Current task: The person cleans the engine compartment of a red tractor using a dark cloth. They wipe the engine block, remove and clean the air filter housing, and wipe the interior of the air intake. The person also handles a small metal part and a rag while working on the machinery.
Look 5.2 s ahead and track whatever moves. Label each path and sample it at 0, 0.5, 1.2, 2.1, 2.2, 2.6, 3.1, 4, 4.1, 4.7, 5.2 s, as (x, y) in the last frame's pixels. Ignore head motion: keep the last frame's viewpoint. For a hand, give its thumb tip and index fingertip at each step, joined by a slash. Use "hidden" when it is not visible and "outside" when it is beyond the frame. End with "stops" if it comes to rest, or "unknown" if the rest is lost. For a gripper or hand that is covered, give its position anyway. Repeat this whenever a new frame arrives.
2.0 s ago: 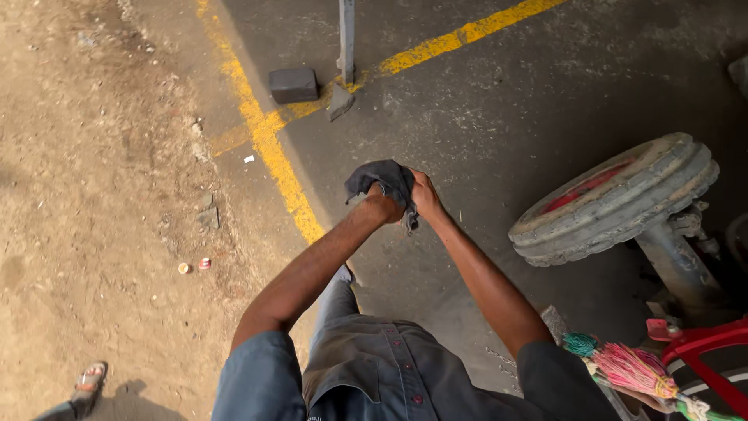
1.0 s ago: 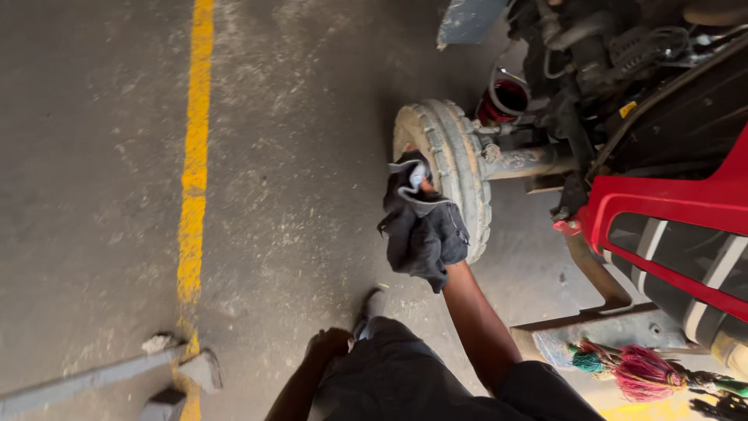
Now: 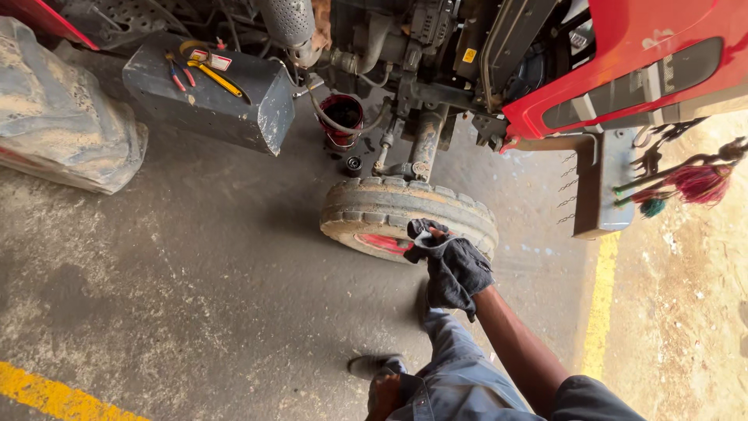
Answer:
dark grey cloth: (453, 269) (454, 218) (436, 147) outside outside outside hidden hidden hidden hidden hidden
left hand: (407, 384)/(400, 368) (399, 286)/(395, 287) (432, 103)/(434, 95) outside outside outside outside outside outside outside outside
right hand: (429, 251)/(425, 230) (434, 181)/(429, 186) (428, 127)/(427, 111) outside outside outside outside outside outside outside outside

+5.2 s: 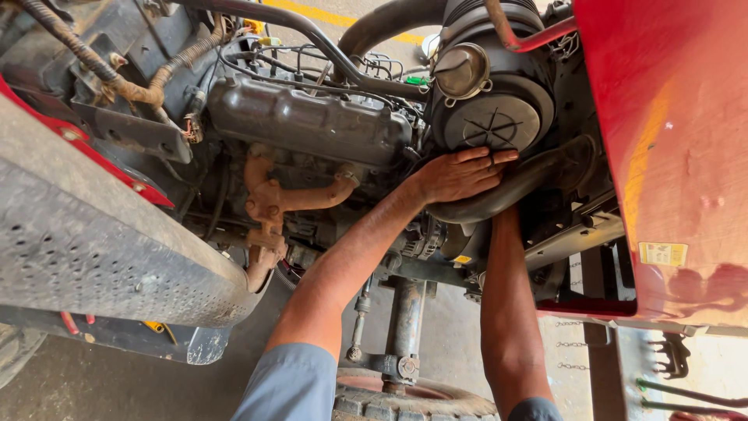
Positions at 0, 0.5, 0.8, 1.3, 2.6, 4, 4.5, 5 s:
dark grey cloth: hidden hidden hidden (404, 208) (406, 339) outside outside outside
round black air filter cover: (491, 120) (491, 120) (491, 120) (492, 130) (476, 224) outside outside outside
left hand: (487, 180)/(490, 176) (483, 184)/(490, 181) (483, 188)/(505, 180) (491, 106)/(457, 58) (469, 272)/(452, 215) outside outside outside
right hand: (494, 157)/(489, 161) (493, 178)/(487, 186) (510, 226)/(502, 238) (507, 144)/(558, 123) (549, 227)/(526, 199) outside outside/(367, 413) (86, 376)/(88, 393)

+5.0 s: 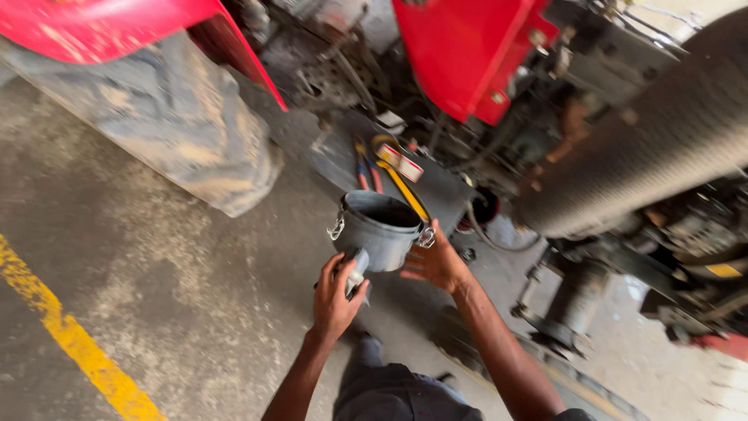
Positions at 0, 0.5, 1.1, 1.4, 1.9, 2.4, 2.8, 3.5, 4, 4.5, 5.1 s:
dark grey cloth: (356, 284) (238, 193) (259, 165) (250, 203) (315, 220) (451, 390) outside (732, 222) outside outside outside
round black air filter cover: (380, 229) (313, 158) (306, 14) (292, 38) stops
left hand: (367, 282)/(353, 261) (278, 200)/(270, 182) (254, 163)/(247, 148) (243, 166)/(245, 156) (319, 207)/(344, 186) (472, 381)/(492, 367) outside/(606, 418) (736, 216)/(747, 194) outside outside outside
right hand: (437, 220)/(409, 235) (341, 156)/(337, 159) (306, 27)/(317, 28) (306, 34)/(305, 38) (341, 233)/(328, 227) (491, 368)/(486, 362) outside/(613, 395) outside outside outside outside

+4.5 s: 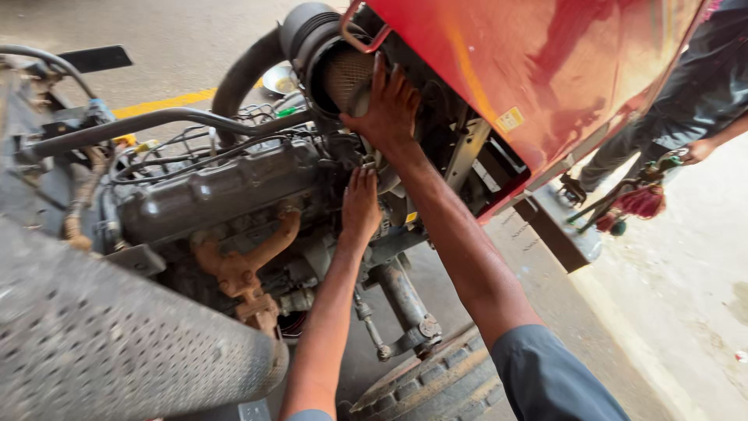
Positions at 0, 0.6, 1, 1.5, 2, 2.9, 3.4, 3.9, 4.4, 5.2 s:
dark grey cloth: (342, 175) (342, 190) (348, 190) (365, 153) (367, 127) outside outside outside outside outside
large mesh air filter cylinder: (356, 84) (353, 97) (408, 146) (495, 233) (487, 228) (467, 298) outside outside outside outside
slim beige air filter cylinder: hidden hidden hidden (356, 87) (350, 82) (360, 334) outside outside outside outside
left hand: (372, 201)/(371, 170) (378, 195)/(372, 162) (370, 197)/(376, 168) (340, 101)/(362, 111) (339, 75)/(361, 81) outside/(365, 390) outside outside outside outside
right hand: (345, 116)/(384, 53) (337, 133)/(378, 80) (443, 193)/(489, 157) (569, 306)/(536, 286) (555, 296)/(524, 280) (537, 342)/(487, 334) outside outside outside outside

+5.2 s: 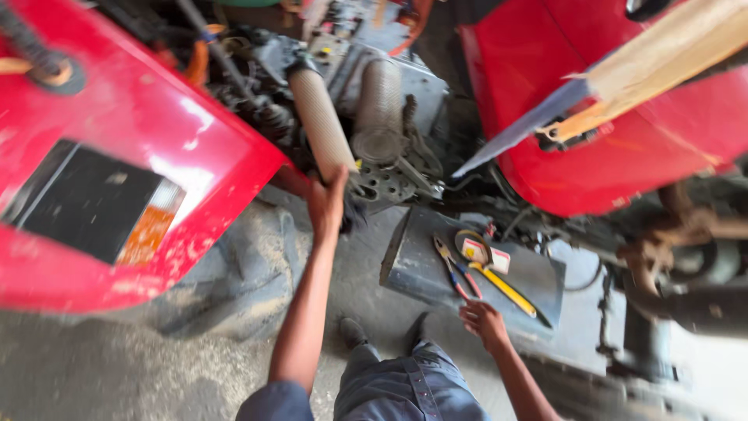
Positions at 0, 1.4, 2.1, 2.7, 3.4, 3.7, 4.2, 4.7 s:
dark grey cloth: (352, 213) outside outside outside outside outside outside outside
left hand: (344, 168)/(329, 174) outside outside outside outside outside outside outside
right hand: (475, 302)/(465, 298) outside outside outside outside outside outside outside

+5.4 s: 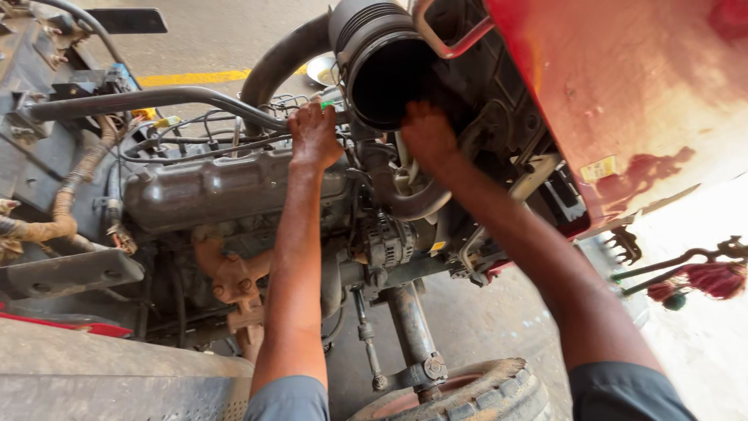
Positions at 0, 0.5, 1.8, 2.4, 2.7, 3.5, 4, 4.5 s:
dark grey cloth: (442, 99) (418, 106) (362, 103) (412, 157) (443, 109) (405, 144) (412, 160) (418, 152)
right hand: (409, 135)/(409, 125) (384, 123)/(382, 122) (386, 55)/(392, 35) (411, 111)/(429, 68) (397, 103)/(425, 81) (445, 74)/(440, 60) (415, 125)/(408, 114) (420, 128)/(415, 119)

